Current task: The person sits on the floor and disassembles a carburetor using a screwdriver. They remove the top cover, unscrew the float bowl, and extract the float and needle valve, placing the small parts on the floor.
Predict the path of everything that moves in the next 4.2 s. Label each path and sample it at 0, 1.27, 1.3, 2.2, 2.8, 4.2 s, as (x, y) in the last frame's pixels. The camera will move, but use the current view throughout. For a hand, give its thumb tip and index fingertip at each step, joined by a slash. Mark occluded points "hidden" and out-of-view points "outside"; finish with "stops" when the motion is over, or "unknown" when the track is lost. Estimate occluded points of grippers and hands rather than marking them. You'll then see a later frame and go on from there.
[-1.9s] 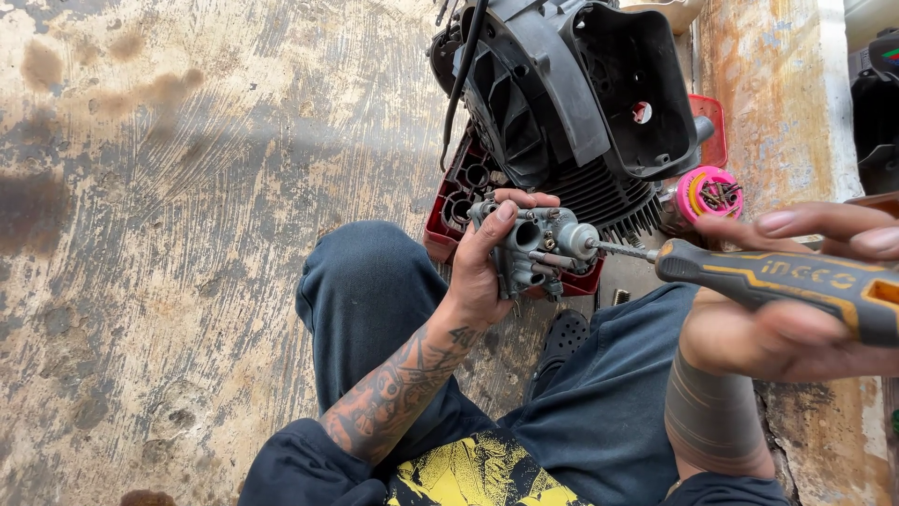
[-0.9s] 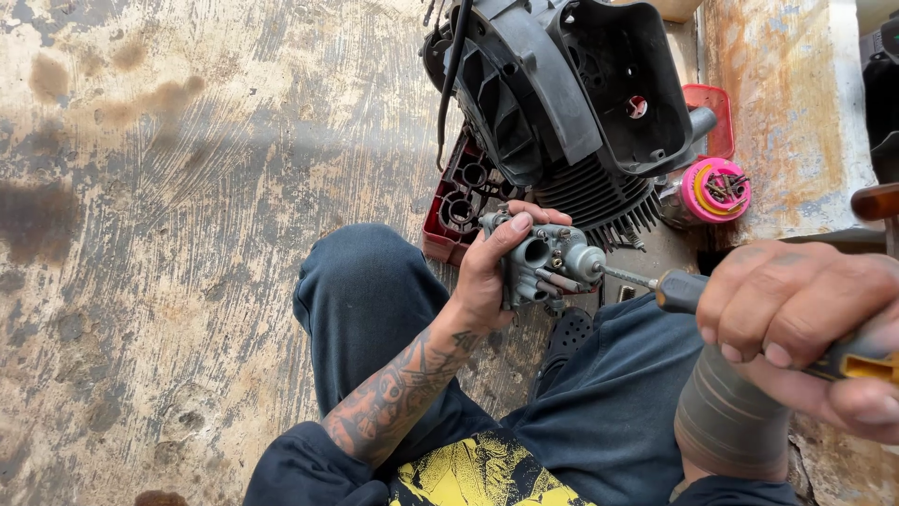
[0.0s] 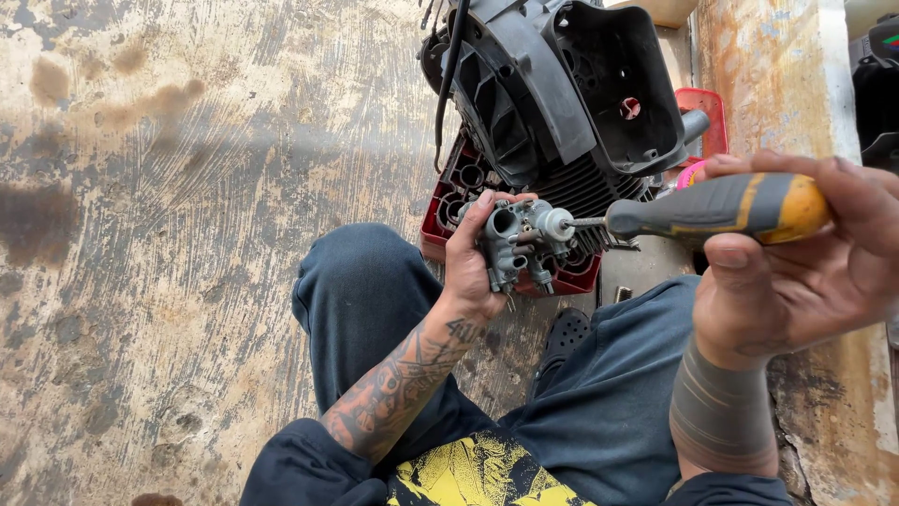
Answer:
grey and yellow screwdriver: (695, 214) (734, 204) (734, 204) (731, 205) (753, 238) (700, 244)
right hand: (726, 239)/(842, 170) (773, 234)/(870, 149) (777, 237)/(873, 146) (766, 248)/(878, 138) (761, 215)/(785, 198) (717, 261)/(825, 223)

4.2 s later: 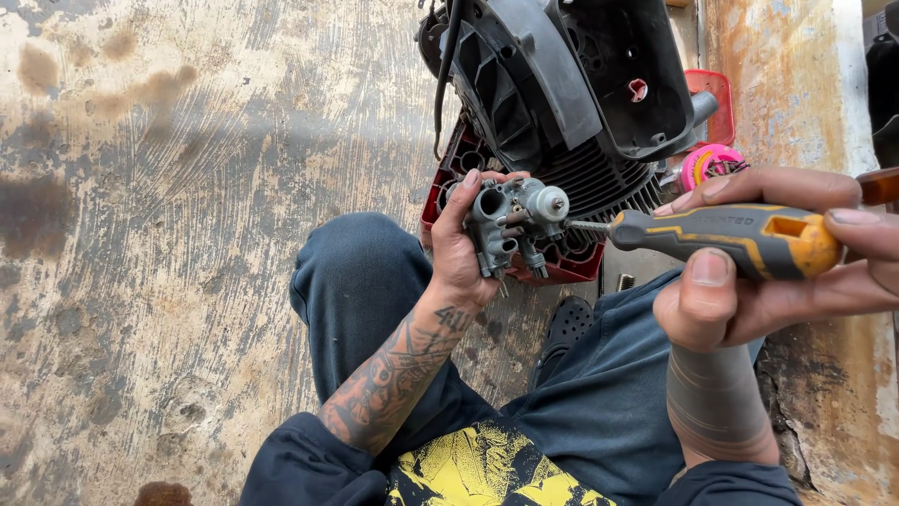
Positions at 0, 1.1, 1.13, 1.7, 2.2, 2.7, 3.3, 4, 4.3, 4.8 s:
grey metal carburetor: (514, 222) (529, 234) (529, 235) (533, 239) (526, 231) stops
grey and yellow screwdriver: (705, 236) (716, 265) (716, 265) (722, 267) (700, 228) (711, 209) (693, 211) (707, 194) (694, 195) (697, 185)
left hand: (469, 179)/(501, 183) (486, 191)/(520, 191) (487, 191)/(519, 191) (494, 188)/(533, 201) (484, 184)/(518, 194) (488, 186)/(520, 197) (488, 187)/(517, 190) stops
right hand: (723, 253)/(840, 214) (744, 251)/(810, 250) (745, 252)/(810, 252) (750, 291)/(833, 224) (781, 270)/(797, 178) (780, 219)/(828, 155) (737, 205)/(800, 158) (796, 234)/(843, 139) (780, 223)/(814, 127) (697, 209)/(825, 120)

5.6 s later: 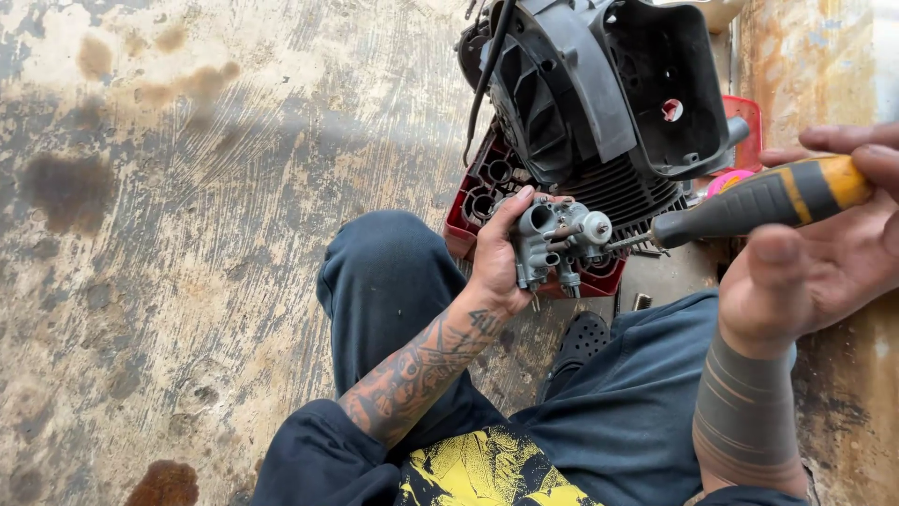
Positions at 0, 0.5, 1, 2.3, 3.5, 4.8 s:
grey and yellow screwdriver: (739, 209) (742, 205) (760, 219) (757, 225) (762, 224) (687, 246)
left hand: (522, 195)/(555, 200) (521, 192)/(555, 197) (520, 192)/(553, 203) (525, 195)/(557, 205) (524, 198)/(556, 206) (504, 185)/(536, 187)
right hand: (777, 230)/(870, 148) (832, 226)/(855, 128) (789, 238)/(871, 177) (866, 258)/(881, 173) (843, 274)/(885, 155) (637, 244)/(649, 224)

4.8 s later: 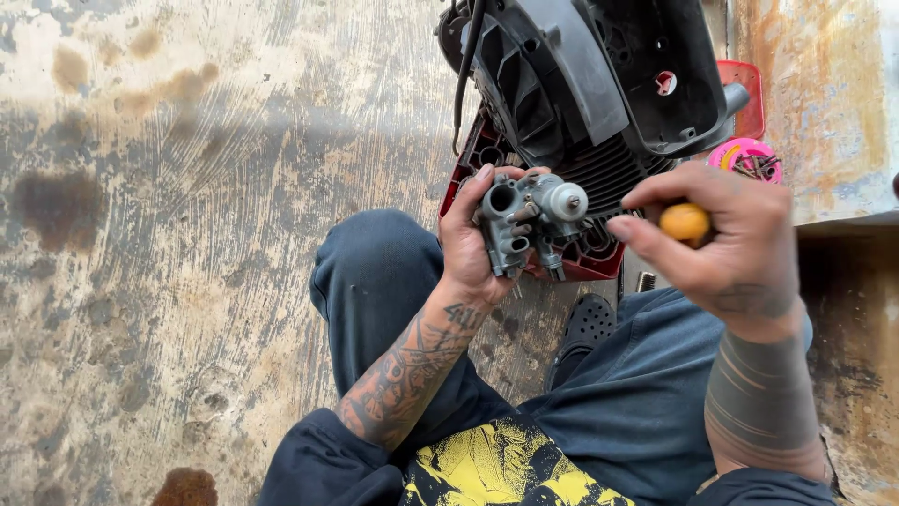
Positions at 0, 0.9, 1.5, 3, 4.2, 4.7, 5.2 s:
grey metal carburetor: (527, 219) (528, 219) (544, 227) (547, 226) (544, 229) (526, 222) (434, 260)
grey and yellow screwdriver: (674, 225) (633, 236) (642, 240) (645, 242) (646, 240) (701, 249) (547, 303)
small metal screw: hidden hidden hidden hidden (596, 227) (633, 241) (527, 285)
left hand: (483, 173)/(517, 173) (480, 173)/(517, 174) (500, 180)/(538, 187) (503, 183)/(537, 187) (499, 182)/(537, 188) (478, 179)/(516, 182) (391, 221)/(424, 220)
right hand: (622, 226)/(634, 205) (597, 231)/(597, 208) (603, 241)/(615, 224) (606, 243)/(616, 220) (612, 238)/(619, 219) (657, 257)/(656, 240) (535, 315)/(538, 308)

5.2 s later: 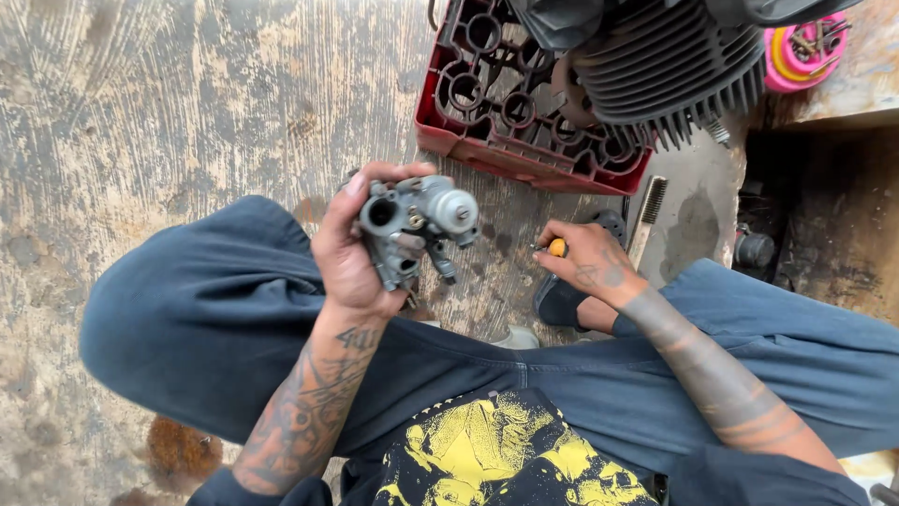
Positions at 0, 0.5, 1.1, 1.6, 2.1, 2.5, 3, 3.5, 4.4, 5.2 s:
grey metal carburetor: (414, 228) (406, 209) (413, 191) (475, 213) (520, 238) (533, 249) (566, 244) (568, 232) stops
grey and yellow screwdriver: (556, 247) (561, 224) (520, 232) stops
small metal screw: (537, 249) (526, 215) (514, 175) stops
small metal screw: hidden hidden hidden hidden (552, 213) (575, 228) (606, 221) (608, 217) (610, 210) (604, 213)
left hand: (349, 177)/(397, 170) (350, 167)/(389, 162) (360, 153)/(394, 152) (435, 164)/(466, 164) (513, 200)/(537, 198) (534, 213)/(560, 210) (566, 199)/(597, 205) (550, 178)/(587, 182) (558, 182)/(591, 187) (555, 185)/(587, 189)
right hand: (540, 259)/(543, 248) (514, 213)/(522, 206) (487, 242)/(484, 221) (527, 131)/(516, 130) (565, 225)/(566, 207) (593, 241)/(598, 226) (625, 230)/(633, 218) (625, 211)/(632, 197) (629, 223)/(618, 199) (619, 221)/(609, 199)

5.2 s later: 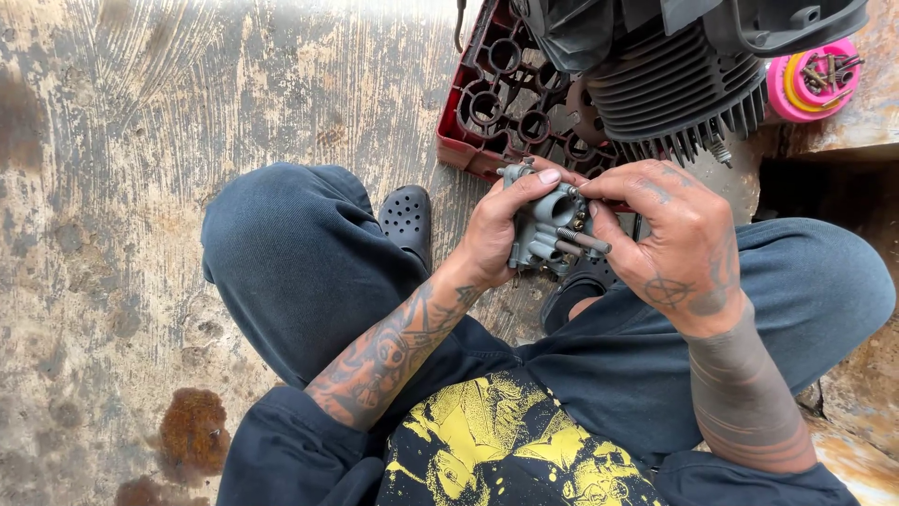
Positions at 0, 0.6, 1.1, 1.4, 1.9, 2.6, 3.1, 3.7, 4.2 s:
grey metal carburetor: (553, 222) (548, 226) (506, 198) (424, 196) (415, 189) (473, 197) (541, 205) stops
small metal screw: (584, 198) (580, 198) (620, 197) hidden hidden hidden hidden hidden hidden
left hand: (544, 176)/(573, 182) (543, 181)/(572, 188) (481, 156)/(518, 155) (382, 166)/(414, 160) (377, 162)/(404, 160) (437, 151)/(465, 152) (525, 163)/(547, 166) (530, 158)/(555, 162) (522, 163)/(550, 165)
right hand: (598, 206)/(588, 185) (597, 210)/(595, 195) (623, 191)/(627, 181) (531, 230)/(529, 227) (514, 209)/(513, 209) (577, 212)/(567, 196) (564, 216)/(578, 183) (583, 221)/(594, 189) (602, 215)/(603, 207)

